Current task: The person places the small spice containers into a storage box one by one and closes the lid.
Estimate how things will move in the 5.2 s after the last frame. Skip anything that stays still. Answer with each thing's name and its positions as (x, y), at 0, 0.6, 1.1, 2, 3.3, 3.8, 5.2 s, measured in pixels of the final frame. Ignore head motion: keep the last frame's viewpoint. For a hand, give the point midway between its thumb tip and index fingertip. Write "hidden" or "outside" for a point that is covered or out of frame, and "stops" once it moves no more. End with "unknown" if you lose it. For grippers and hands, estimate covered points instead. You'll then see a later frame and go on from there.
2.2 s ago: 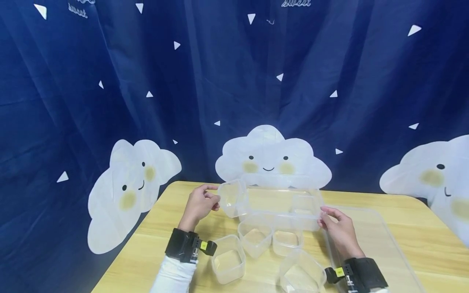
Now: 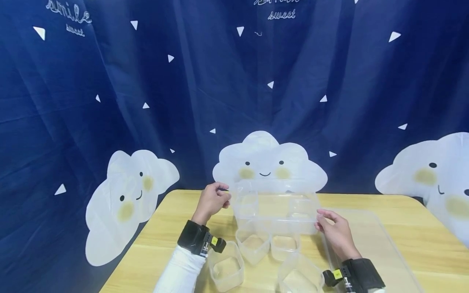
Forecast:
left hand: (228, 193) (230, 193) (230, 193) (231, 193) (234, 199) stops

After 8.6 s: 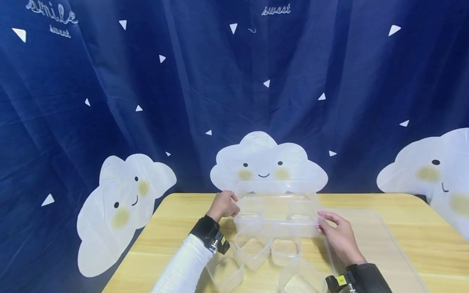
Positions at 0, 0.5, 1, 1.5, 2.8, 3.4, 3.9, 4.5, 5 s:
left hand: (235, 207) (235, 208) (235, 208) (235, 208) (238, 211) (239, 207) (242, 206) (238, 198) (229, 194)

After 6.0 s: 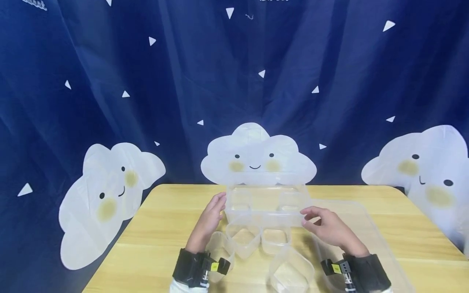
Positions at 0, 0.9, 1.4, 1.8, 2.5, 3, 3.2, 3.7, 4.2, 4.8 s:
left hand: (224, 196) (233, 205) (236, 208) (240, 216) (241, 219) stops
right hand: (301, 220) (293, 245) (293, 249) (294, 252) (295, 254) (297, 253) (298, 252) (296, 249) (296, 246) (295, 245)

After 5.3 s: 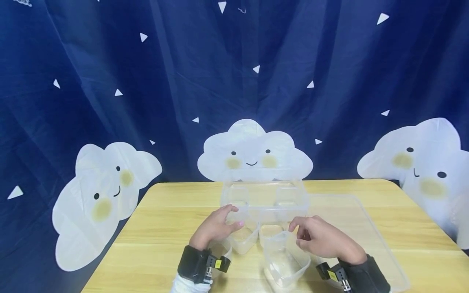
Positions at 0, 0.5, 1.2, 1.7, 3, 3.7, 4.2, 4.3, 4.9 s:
small clear plastic container: (287, 261) (286, 259) (285, 257) (286, 253) (284, 244) (285, 239) (285, 234) stops
right hand: (292, 239) (292, 238) (292, 236) (294, 233) (297, 225) (298, 221) (300, 218) stops

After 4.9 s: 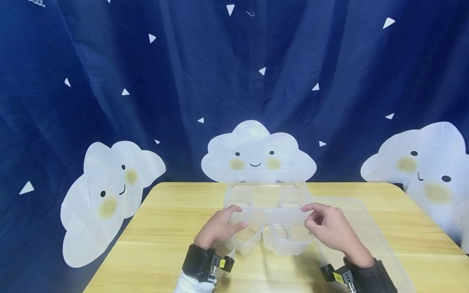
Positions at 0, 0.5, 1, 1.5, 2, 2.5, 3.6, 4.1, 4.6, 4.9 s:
small clear plastic container: (289, 231) (288, 228) (286, 225) (283, 221) (283, 214) (281, 209) (278, 203) (276, 200) stops
right hand: (304, 216) (303, 215) (302, 211) (299, 207) (298, 202) (297, 199) (293, 191) (291, 189) (291, 187) (290, 186)

